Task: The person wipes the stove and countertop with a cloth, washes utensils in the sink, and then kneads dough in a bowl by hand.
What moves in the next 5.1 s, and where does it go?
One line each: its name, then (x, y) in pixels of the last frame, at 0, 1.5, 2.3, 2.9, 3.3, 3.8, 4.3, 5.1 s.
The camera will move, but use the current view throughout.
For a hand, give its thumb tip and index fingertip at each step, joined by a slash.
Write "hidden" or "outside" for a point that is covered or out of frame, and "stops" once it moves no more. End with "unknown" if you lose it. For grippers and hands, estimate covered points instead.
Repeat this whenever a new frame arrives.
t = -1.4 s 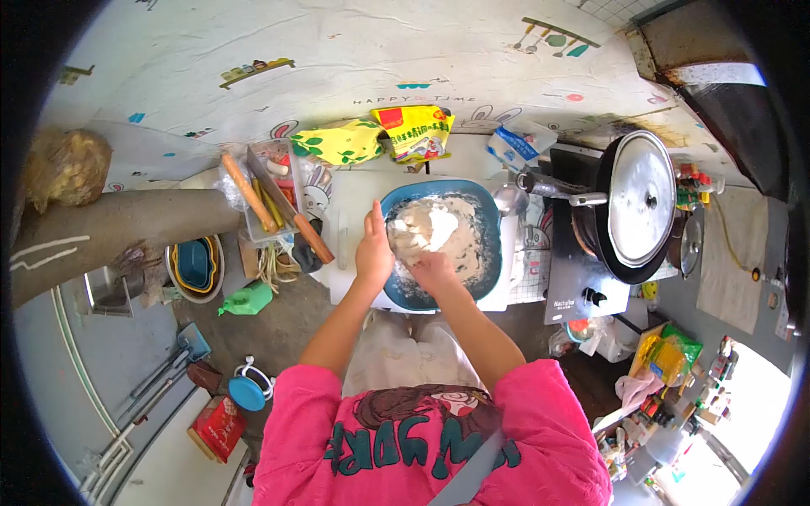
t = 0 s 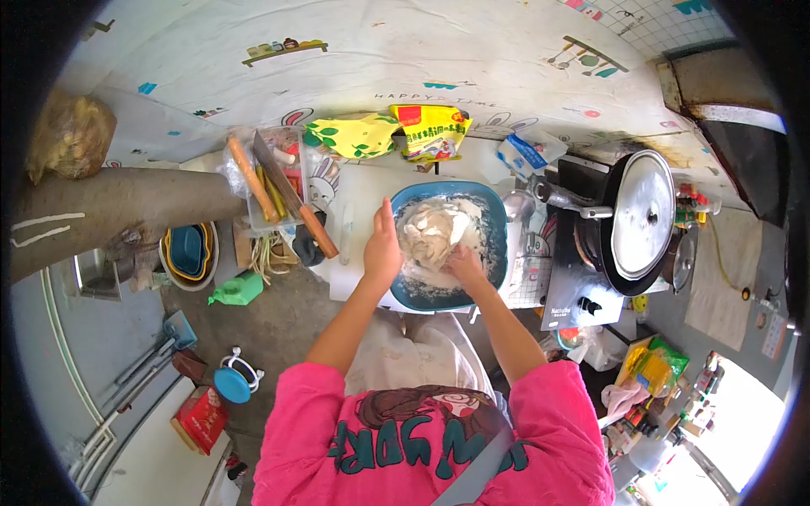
floury white dough lump: (433, 235) (421, 232) (428, 249) (432, 259) (431, 256) (427, 242) (435, 254) (433, 254)
right hand: (446, 258)/(446, 250) (419, 245)/(414, 210) (415, 223)/(441, 204) (421, 274)/(423, 244) (421, 261)/(424, 243) (412, 232)/(421, 207) (409, 265)/(415, 242) (418, 253)/(424, 248)

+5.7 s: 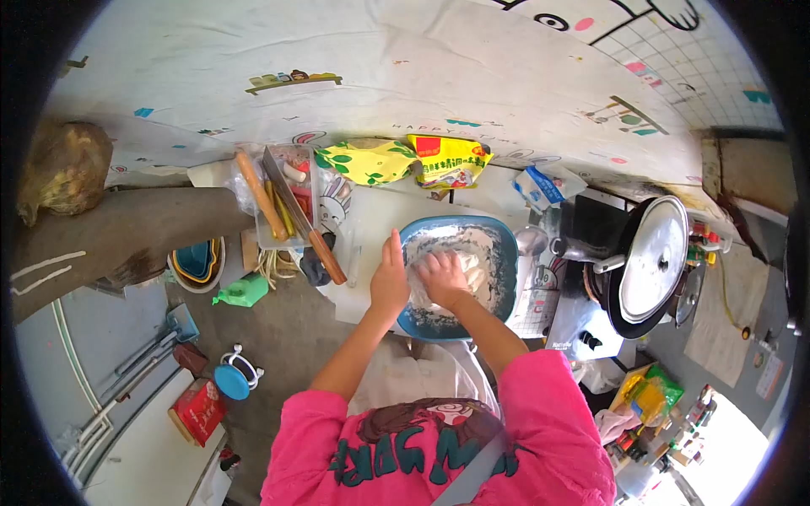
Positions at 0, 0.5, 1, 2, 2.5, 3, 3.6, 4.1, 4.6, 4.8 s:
floury white dough lump: (447, 277) (442, 278) (452, 280) (440, 273) (440, 271) (433, 266) (439, 280) (432, 266) (431, 270) (438, 281)
right hand: (426, 277)/(419, 264) (416, 267)/(423, 257) (420, 293)/(424, 273) (460, 261)/(476, 255) (421, 267)/(439, 255) (442, 237)/(452, 231) (430, 259)/(440, 253) (415, 262)/(420, 246) (416, 249)/(425, 240) (417, 275)/(427, 257)

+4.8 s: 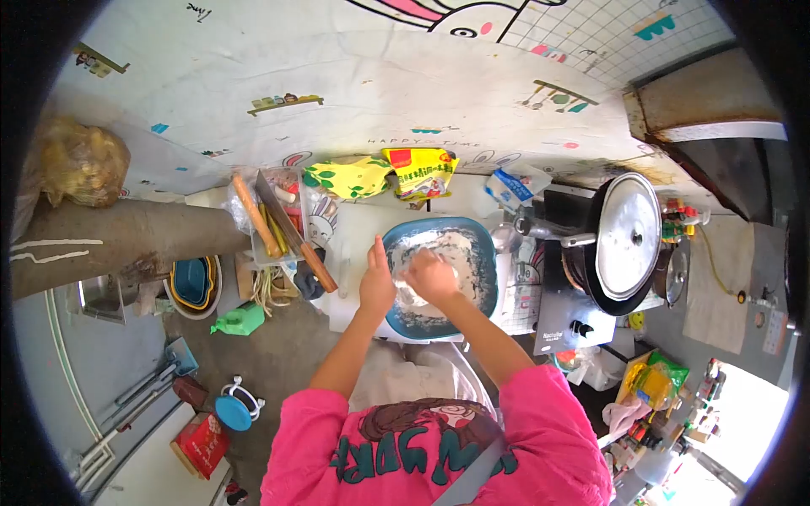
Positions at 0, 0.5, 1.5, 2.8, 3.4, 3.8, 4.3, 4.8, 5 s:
right hand: (401, 277)/(410, 260) (401, 299)/(401, 274) (427, 303)/(421, 279) (417, 249)/(422, 236) (414, 280)/(424, 271) (411, 277)/(417, 265) (413, 246)/(423, 240) (416, 300)/(426, 275) (409, 291)/(416, 273)

